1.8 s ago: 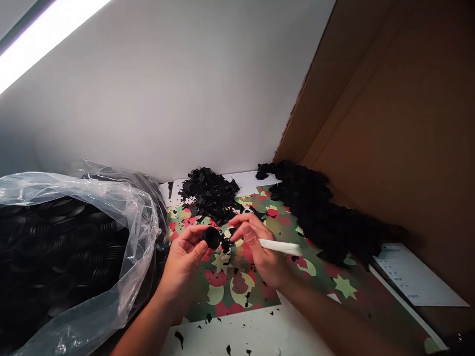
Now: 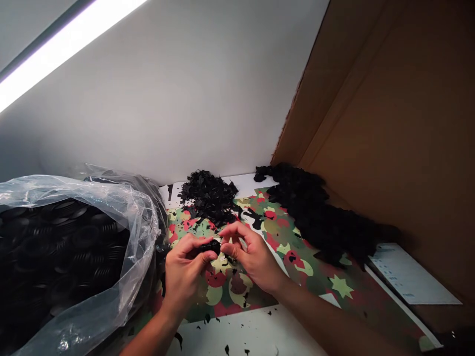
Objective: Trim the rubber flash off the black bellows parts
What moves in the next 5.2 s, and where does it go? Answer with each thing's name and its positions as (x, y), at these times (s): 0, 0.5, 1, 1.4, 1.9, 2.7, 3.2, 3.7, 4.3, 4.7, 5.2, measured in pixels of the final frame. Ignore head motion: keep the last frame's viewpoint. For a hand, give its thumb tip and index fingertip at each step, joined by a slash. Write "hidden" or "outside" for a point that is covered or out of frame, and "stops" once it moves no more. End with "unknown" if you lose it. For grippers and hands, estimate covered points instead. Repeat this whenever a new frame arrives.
white-handled trimming knife: (242, 243) (231, 229) (263, 197) (238, 239) (259, 208) (259, 205) (284, 224) (264, 268) (264, 277) (267, 278) (271, 267)
black rubber bellows: (210, 248) (211, 245) (216, 261) (214, 254) (225, 265) (221, 261) (218, 256) (212, 253) (212, 262) (213, 266) (213, 262)
left hand: (218, 248)/(215, 243) (223, 245)/(219, 249) (220, 256)/(215, 259) (225, 253)/(220, 255) (232, 265)/(228, 262) (234, 270)/(228, 256) (231, 265)/(225, 245) (216, 253)/(213, 250) (220, 256)/(217, 260) (222, 261)/(216, 267) (214, 259)/(213, 264)
right hand: (217, 243)/(220, 242) (222, 233)/(225, 240) (238, 204)/(239, 215) (218, 235)/(220, 246) (237, 219)/(239, 227) (247, 206)/(252, 219) (266, 207)/(242, 225) (225, 253)/(225, 256) (222, 263)/(216, 265) (225, 266)/(223, 272) (229, 254)/(225, 261)

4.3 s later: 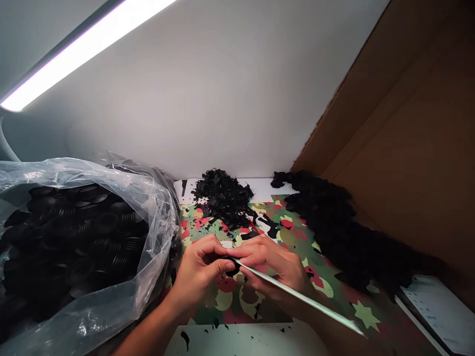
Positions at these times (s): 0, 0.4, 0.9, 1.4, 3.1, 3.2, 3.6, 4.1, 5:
white-handled trimming knife: (291, 292) (295, 293) (300, 282) (297, 279) (293, 201) (284, 204) (284, 221) (263, 280) (266, 291)
black rubber bellows: hidden hidden hidden hidden hidden hidden (253, 213) (232, 251) (231, 253)
left hand: (240, 260)/(235, 263) (242, 266)/(234, 270) (236, 263)/(231, 267) (238, 267)/(231, 274) unknown
right hand: (243, 268)/(236, 269) (246, 272)/(243, 278) (250, 259)/(246, 266) (250, 270)/(242, 273) (293, 191)/(289, 188) (281, 190)/(283, 185) (257, 199)/(252, 212) (233, 270)/(238, 256) (236, 258)/(240, 264)

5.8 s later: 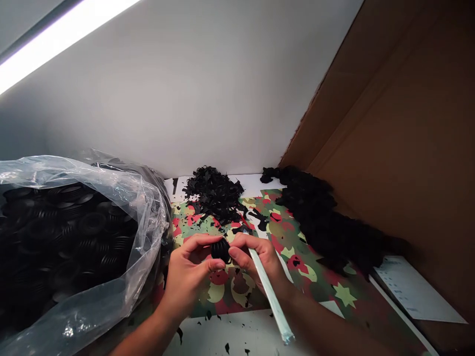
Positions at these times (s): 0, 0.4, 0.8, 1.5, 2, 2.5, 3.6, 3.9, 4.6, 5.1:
white-handled trimming knife: (267, 288) (265, 286) (247, 281) (257, 287) (270, 290) (270, 290) (287, 202) (287, 197) (337, 205) (334, 200)
left hand: (227, 260)/(219, 241) (228, 259)/(220, 240) (220, 251)/(210, 230) (230, 261)/(221, 238) (226, 261)/(218, 242) (224, 258)/(217, 242) unknown
right hand: (228, 246)/(233, 260) (225, 248)/(231, 262) (221, 256)/(222, 264) (222, 255)/(228, 273) (224, 254)/(227, 271) (223, 252)/(226, 269) (288, 194)/(287, 189) (292, 193)/(291, 189) (326, 194)/(329, 194) (319, 181)/(321, 176)

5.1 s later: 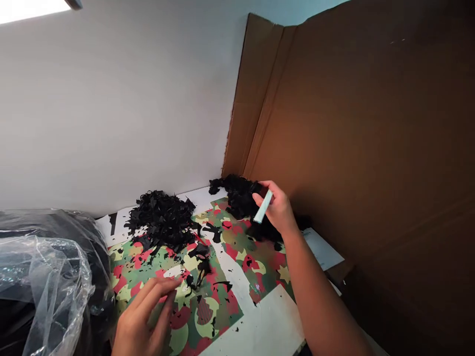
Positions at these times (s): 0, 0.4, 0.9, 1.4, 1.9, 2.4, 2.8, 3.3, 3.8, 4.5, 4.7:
white-handled trimming knife: (263, 207) (219, 284) (198, 302) (198, 310) (203, 322) (203, 310) (198, 329) (206, 323) (202, 334) stops
black rubber bellows: (259, 192) (191, 251) (172, 278) (158, 288) (168, 295) (168, 289) (167, 295) (169, 302) (175, 295) (171, 299) (173, 293)
cluster of black bellows joined by flash: (264, 225) (184, 299) (172, 316) (179, 337) stops
left hand: (174, 297)/(180, 286) (186, 306)/(179, 269) (172, 298)/(165, 263) (154, 287)/(156, 288) (160, 292)/(170, 287) (171, 299)/(165, 280) (168, 299)/(162, 307) (162, 299)/(159, 325) (171, 300)/(173, 313) (164, 293)/(166, 328) (171, 296)/(172, 317)
right hand: (250, 194)/(251, 189) (188, 264)/(190, 247) (177, 289)/(173, 267) (174, 282)/(172, 275) (169, 303)/(164, 280) (172, 293)/(167, 277) (168, 308)/(169, 288) (170, 308)/(169, 290) (171, 312)/(172, 288) (175, 308)/(172, 295) (173, 314)/(169, 281)

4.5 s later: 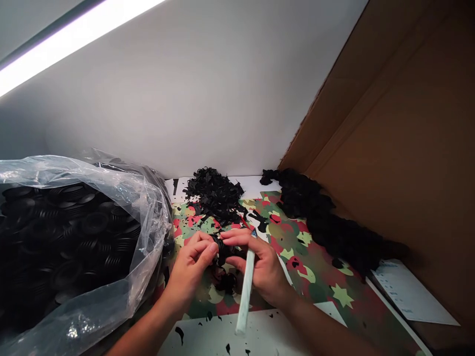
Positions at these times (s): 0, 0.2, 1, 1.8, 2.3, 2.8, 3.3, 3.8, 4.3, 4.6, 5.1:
white-handled trimming knife: (246, 287) (244, 286) (254, 287) (252, 264) (222, 281) (238, 259) (286, 268) (264, 280) (264, 231) (274, 230) (276, 265)
cluster of black bellows joined by flash: (226, 279) (226, 279) (226, 279) (226, 279) (212, 261) (235, 238) (236, 255) (238, 259) (240, 246) (240, 242) (238, 234)
left hand: (219, 242)/(214, 268) (223, 247)/(219, 262) (218, 243)/(212, 272) (217, 251)/(198, 211) (108, 231)/(118, 205) (224, 238)/(220, 228) (222, 251)/(210, 227) (224, 252)/(218, 241) (222, 253)/(212, 242) (212, 237)/(210, 228) (223, 246)/(221, 230)
right hand: (224, 257)/(223, 247) (223, 260)/(222, 235) (225, 255)/(221, 239) (234, 236)/(232, 241) (206, 270)/(203, 252) (222, 236)/(224, 227) (247, 232)/(226, 230) (229, 252)/(230, 260) (245, 222)/(246, 230) (245, 223)/(250, 232) (246, 233)/(235, 236)

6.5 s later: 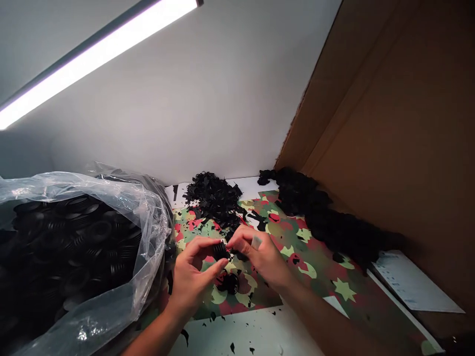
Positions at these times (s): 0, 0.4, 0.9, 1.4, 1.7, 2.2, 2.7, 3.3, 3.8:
white-handled trimming knife: (254, 242) (263, 240) (263, 238) (248, 264) (240, 267) (246, 276) (227, 281) (232, 271) (242, 242)
left hand: (227, 258)/(221, 242) (228, 257)/(220, 241) (224, 256)/(217, 243) (223, 250)/(218, 232) (223, 253)/(212, 229) (224, 258)/(220, 254) (234, 260)/(231, 264) (232, 261)/(229, 257) (227, 259)/(222, 253)
right hand: (229, 237)/(229, 252) (232, 241)/(239, 260) (232, 242)/(242, 261) (225, 250)/(228, 256) (223, 252)/(223, 260) (223, 252)/(224, 250) (223, 255)/(221, 265) (226, 251)/(226, 262) (221, 245)/(230, 257)

